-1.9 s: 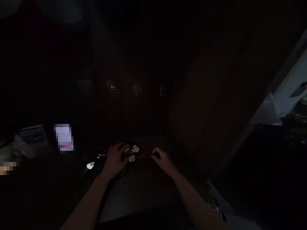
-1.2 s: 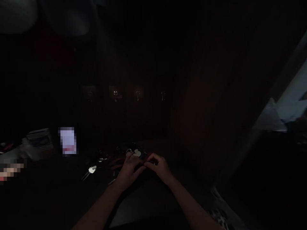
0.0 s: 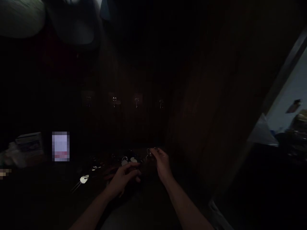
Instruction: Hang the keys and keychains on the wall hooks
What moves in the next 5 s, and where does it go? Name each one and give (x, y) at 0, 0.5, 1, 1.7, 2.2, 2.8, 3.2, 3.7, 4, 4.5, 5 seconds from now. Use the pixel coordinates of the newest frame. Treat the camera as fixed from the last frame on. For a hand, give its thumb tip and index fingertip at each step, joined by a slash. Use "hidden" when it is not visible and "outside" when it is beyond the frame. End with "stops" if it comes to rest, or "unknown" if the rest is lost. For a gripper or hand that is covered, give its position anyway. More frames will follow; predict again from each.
silver key with red tag: (148, 157) (153, 155) (166, 129) (161, 119) (159, 121) stops
keychain with white charm and silver fob: (133, 160) (133, 160) (133, 160) (133, 160) (133, 160) (133, 160) (133, 160) (132, 164) (126, 166) (114, 166) (114, 166)
left hand: (140, 170)/(140, 165) (137, 169)/(141, 164) (125, 160)/(128, 158) (122, 162)/(125, 160) (123, 162)/(125, 160) (123, 162)/(126, 160) (131, 170)/(134, 161) (131, 169)/(132, 167) (124, 163)/(123, 166) (122, 162)/(121, 167) (122, 162)/(121, 167)
right hand: (152, 149)/(151, 153) (156, 145)/(155, 148) (163, 127)/(161, 128) (162, 109)/(161, 113) (161, 115)/(160, 118) (159, 134)/(159, 133) (152, 153)/(150, 151) (148, 162)/(142, 155) (154, 158)/(151, 154) (134, 165)/(132, 157) (148, 158)/(145, 158)

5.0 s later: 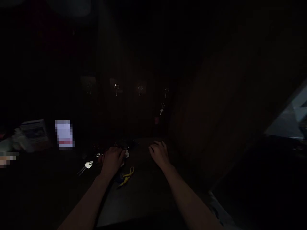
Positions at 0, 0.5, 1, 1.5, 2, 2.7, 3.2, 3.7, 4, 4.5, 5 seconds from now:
key with blue fob: hidden hidden hidden hidden (136, 154) (136, 155) (139, 155) (138, 151) (152, 143) (168, 109) (164, 104)
left hand: (125, 151)/(124, 155) (125, 151)/(125, 156) (130, 160)/(137, 156) (132, 157)/(135, 151) (134, 154)/(136, 154) (135, 153)/(136, 158) (138, 159)/(140, 152) (134, 154)/(136, 150) (127, 152)/(129, 150) stops
right hand: (150, 148)/(147, 147) (143, 152)/(139, 149) (146, 151)/(143, 147) (141, 151)/(140, 151) (138, 151)/(138, 152) (137, 153)/(135, 154) (142, 147)/(142, 148) (143, 145)/(143, 147) (152, 136)/(152, 138) (169, 102)/(169, 104) (168, 98)/(167, 99)

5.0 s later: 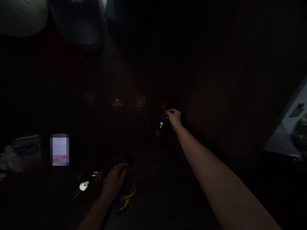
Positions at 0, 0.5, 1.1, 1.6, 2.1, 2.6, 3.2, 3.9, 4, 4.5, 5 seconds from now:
keychain with white charm and silver fob: (115, 173) (115, 173) (115, 173) (115, 173) (115, 173) (115, 173) hidden hidden hidden hidden (124, 184)
left hand: (126, 169)/(129, 168) (127, 169)/(129, 168) (127, 170)/(130, 169) (127, 170)/(130, 169) (127, 169)/(130, 168) (139, 177)/(140, 171) (135, 169)/(137, 167) (134, 167)/(135, 166) (134, 168)/(135, 168) (135, 172)/(137, 181) (131, 164)/(134, 166)
right hand: (166, 111)/(166, 112) (166, 118)/(165, 118) (163, 145)/(161, 145) (159, 163)/(157, 162) (149, 169)/(146, 164) (142, 170)/(142, 165) (143, 167)/(141, 165) (141, 170)/(137, 166) (143, 167)/(139, 167) (142, 167)/(141, 170) (146, 162)/(146, 166)

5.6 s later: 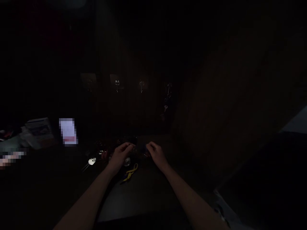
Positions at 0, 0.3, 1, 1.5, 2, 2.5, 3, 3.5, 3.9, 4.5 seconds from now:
key with dark blue fob: (145, 149) (140, 151) (143, 149) (160, 132) (171, 103) (168, 102) stops
left hand: (134, 145)/(135, 147) (136, 149)/(136, 149) (128, 142)/(130, 142) (127, 147)/(128, 147) stops
right hand: (147, 145)/(148, 151) (142, 149)/(142, 150) (143, 148)/(144, 147) (160, 130)/(161, 130) (173, 97)/(174, 99) (171, 95)/(171, 97) (168, 102)/(168, 98) (166, 119)/(164, 117) (159, 145)/(155, 144) (159, 144)/(156, 142)

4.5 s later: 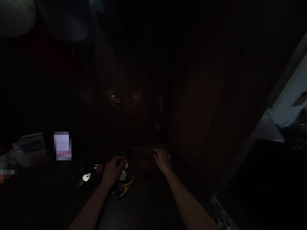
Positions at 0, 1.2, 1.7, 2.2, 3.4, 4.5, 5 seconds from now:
dark keychain with red square tag: hidden (140, 158) (135, 162) (133, 160) (132, 156) (146, 139) (163, 113)
left hand: (124, 161)/(126, 161) (129, 164)/(129, 160) (130, 164)/(130, 162) (129, 159)/(129, 158) (130, 163)/(130, 155) (126, 159)/(128, 156) (125, 159)/(127, 157)
right hand: (155, 155)/(153, 152) (139, 160)/(138, 160) (131, 162)/(129, 161) (133, 158)/(131, 159) (133, 155)/(132, 158) (147, 134)/(147, 136) (165, 104)/(165, 105)

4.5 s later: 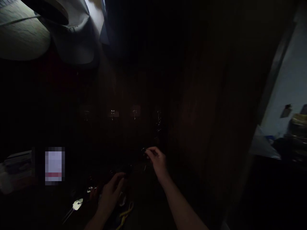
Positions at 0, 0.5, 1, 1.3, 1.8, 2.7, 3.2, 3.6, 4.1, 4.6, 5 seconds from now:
dark keychain with red square tag: (145, 157) (162, 129) (159, 133) (157, 131) stops
keychain with white charm and silver fob: (122, 199) (122, 199) (122, 199) (122, 199) (122, 199) (116, 195) (123, 189) (130, 187) stops
bunch of long silver keys: (77, 204) (77, 204) (77, 204) (77, 204) (77, 204) (77, 204) (77, 204) (77, 198) (76, 190) (74, 199) (72, 208)
keychain with brown strap: hidden hidden hidden hidden hidden hidden hidden (101, 183) (91, 189) (103, 192) (109, 209)
left hand: (124, 179)/(125, 175) (123, 179)/(125, 177) (123, 180)/(125, 176) (120, 178)/(121, 175) (104, 175)/(104, 170) (122, 224)/(125, 214) (107, 201)/(114, 194) (96, 188)/(101, 182) (72, 183)/(73, 178) (100, 191)/(101, 191) (105, 197)/(110, 197)
right hand: (146, 150)/(146, 152) (163, 118)/(163, 119) (161, 127)/(160, 126) (162, 141)/(159, 138) (142, 180)/(137, 179) (126, 205)/(118, 198) (131, 187)/(127, 187) (140, 178)/(138, 181) (141, 177)/(140, 183) stops

